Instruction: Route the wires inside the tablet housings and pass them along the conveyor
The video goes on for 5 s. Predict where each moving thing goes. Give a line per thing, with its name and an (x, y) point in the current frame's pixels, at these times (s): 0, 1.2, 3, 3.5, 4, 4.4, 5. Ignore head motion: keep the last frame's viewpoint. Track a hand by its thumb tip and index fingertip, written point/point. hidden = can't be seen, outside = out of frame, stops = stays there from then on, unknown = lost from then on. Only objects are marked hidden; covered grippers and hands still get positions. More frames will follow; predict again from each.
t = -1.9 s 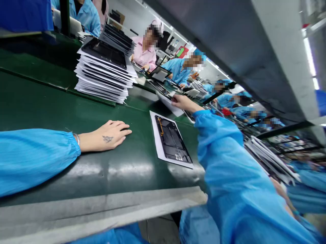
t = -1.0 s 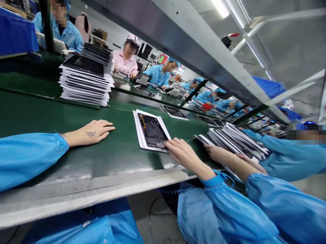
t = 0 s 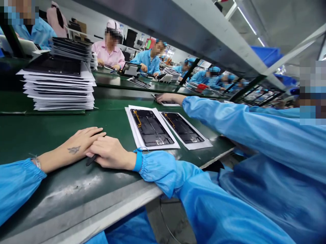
black tablet housing on white foam sheet: (151, 127) (151, 127) (112, 155) (83, 171) (82, 173) (79, 173) (85, 170)
black plastic spudger: (92, 160) (125, 141) (221, 234) (103, 223) (105, 226) (114, 226) (73, 241)
left hand: (96, 147)/(104, 135) (96, 142)/(104, 133) (97, 163)/(97, 154) (55, 185)/(63, 178) (56, 202)/(58, 211) (53, 218)/(56, 218) (55, 218)/(62, 206)
right hand: (86, 155)/(91, 156) (130, 135)/(125, 134) (201, 229)/(161, 203) (88, 218)/(76, 232) (90, 222)/(78, 235) (99, 222)/(81, 229) (72, 215)/(63, 216)

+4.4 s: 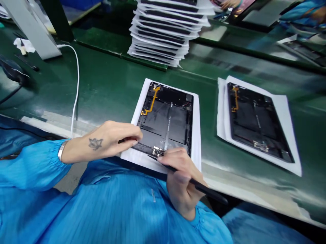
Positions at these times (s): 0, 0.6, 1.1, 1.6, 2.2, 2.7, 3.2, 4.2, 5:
black tablet housing on white foam sheet: (164, 123) (162, 123) (173, 122) (173, 124) (172, 123) (174, 124) (177, 124) (198, 133) (163, 124)
black plastic spudger: (196, 184) (143, 164) (147, 161) (143, 169) (139, 165) (141, 172) (141, 173) (221, 195) hidden
left hand: (136, 141)/(136, 143) (134, 142)/(142, 139) (137, 141)/(140, 140) (131, 138)/(131, 139) (125, 140)/(128, 140) (124, 147)/(138, 141) (118, 141)/(135, 137) (137, 146)/(124, 143) (137, 152)/(150, 126)
right hand: (177, 170)/(156, 163) (145, 149)/(138, 145) (142, 144)/(138, 148) (146, 149)/(136, 141) (145, 149)/(133, 140) (149, 153)/(134, 143) (146, 153)/(135, 144) (211, 186)/(173, 164) (159, 151)/(143, 138)

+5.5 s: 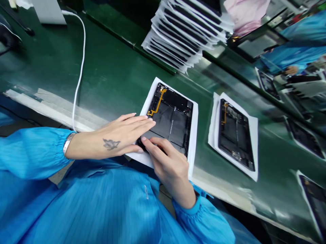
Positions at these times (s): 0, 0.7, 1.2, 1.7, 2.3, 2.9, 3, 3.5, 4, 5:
black tablet housing on white foam sheet: (168, 121) (168, 122) (173, 122) (193, 137) (188, 133) (188, 133) (190, 133) (176, 125) (169, 123) (167, 120)
black plastic spudger: hidden hidden hidden hidden (163, 196) (172, 202) (183, 205) hidden hidden hidden
left hand: (143, 149)/(154, 125) (143, 148)/(156, 127) (141, 147)/(157, 126) (128, 137)/(142, 122) (125, 143)/(147, 143) (125, 142)/(140, 141) (126, 144)/(139, 143) (127, 146)/(142, 147) (129, 148)/(142, 147) (132, 150)/(142, 147)
right hand: (151, 147)/(141, 138) (146, 149)/(142, 141) (145, 149)/(143, 148) (204, 162)/(202, 143) (149, 165)/(151, 159) (156, 170)/(154, 161) (169, 171)/(162, 161) (158, 148)/(149, 138) (151, 149)/(143, 139) (150, 147)/(143, 149)

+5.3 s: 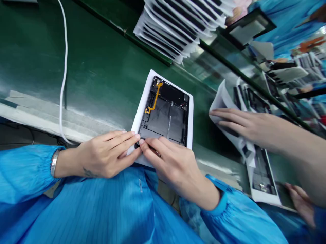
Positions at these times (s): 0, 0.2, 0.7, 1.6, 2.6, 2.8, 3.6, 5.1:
black tablet housing on white foam sheet: (165, 115) (168, 114) (170, 126) (174, 123) (172, 122) (173, 120) (171, 121) (170, 120)
black plastic spudger: hidden hidden (247, 215) (168, 187) (176, 162) (176, 162) (197, 173) (182, 181)
left hand: (131, 154)/(141, 147) (131, 155)/(140, 147) (121, 147)/(133, 145) (123, 144)/(141, 142) (134, 151)/(145, 147) (130, 146)/(143, 143) (146, 148)/(153, 145) (141, 157)/(150, 150)
right hand: (148, 149)/(143, 149) (143, 149)/(142, 152) (234, 188)/(196, 157) (160, 162)/(160, 158) (154, 152)/(150, 156) (154, 154)/(150, 155) (172, 158)/(167, 159) (165, 164)/(159, 163)

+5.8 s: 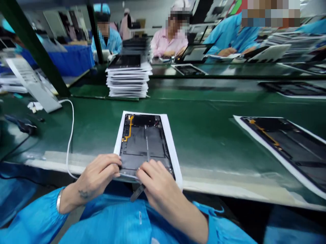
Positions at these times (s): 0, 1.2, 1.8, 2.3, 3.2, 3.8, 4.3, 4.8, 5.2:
black tablet housing on white foam sheet: (145, 146) (128, 55) (127, 60) stops
black tablet housing on white foam sheet: (288, 146) (288, 146) (288, 146) (315, 150) (142, 144) (144, 147) (143, 144) (142, 143) (139, 140)
black plastic spudger: (138, 192) (142, 169) (191, 162) (192, 167) (197, 186) (150, 191) (146, 182) (143, 175) (131, 159)
left hand: (114, 167)/(116, 169) (134, 38)/(130, 31) (127, 131)/(143, 127) (144, 137)/(159, 135) (131, 131)/(132, 124) (122, 160)/(120, 161) (123, 160)/(117, 165) (118, 162)/(120, 153) (118, 159)/(121, 143)
right hand: (144, 174)/(139, 180) (141, 159)/(138, 164) (200, 158)/(193, 154) (268, 155)/(283, 149) (178, 178)/(158, 166) (131, 182)/(124, 178) unknown

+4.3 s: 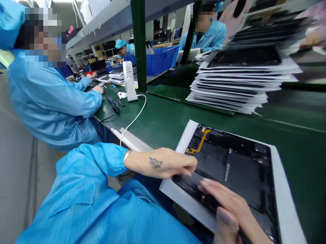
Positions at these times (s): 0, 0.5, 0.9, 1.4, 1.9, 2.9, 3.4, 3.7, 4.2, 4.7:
black tablet housing on white foam sheet: (232, 176) (226, 176) (217, 170) (220, 171) (225, 185) (228, 175) (229, 174) (229, 175) (229, 175) (220, 166)
black plastic spudger: (226, 225) (219, 212) (200, 181) (200, 177) (189, 188) (188, 204) (185, 213) (180, 209) (184, 212) hidden
left hand: (193, 175)/(183, 176) (181, 173)/(187, 165) (182, 170)/(192, 155) (181, 171)/(192, 156) (175, 174)/(192, 160) (179, 173)/(179, 177) (175, 173)/(174, 172) (173, 174)/(175, 173) (167, 179)/(177, 174) (175, 186)/(191, 168)

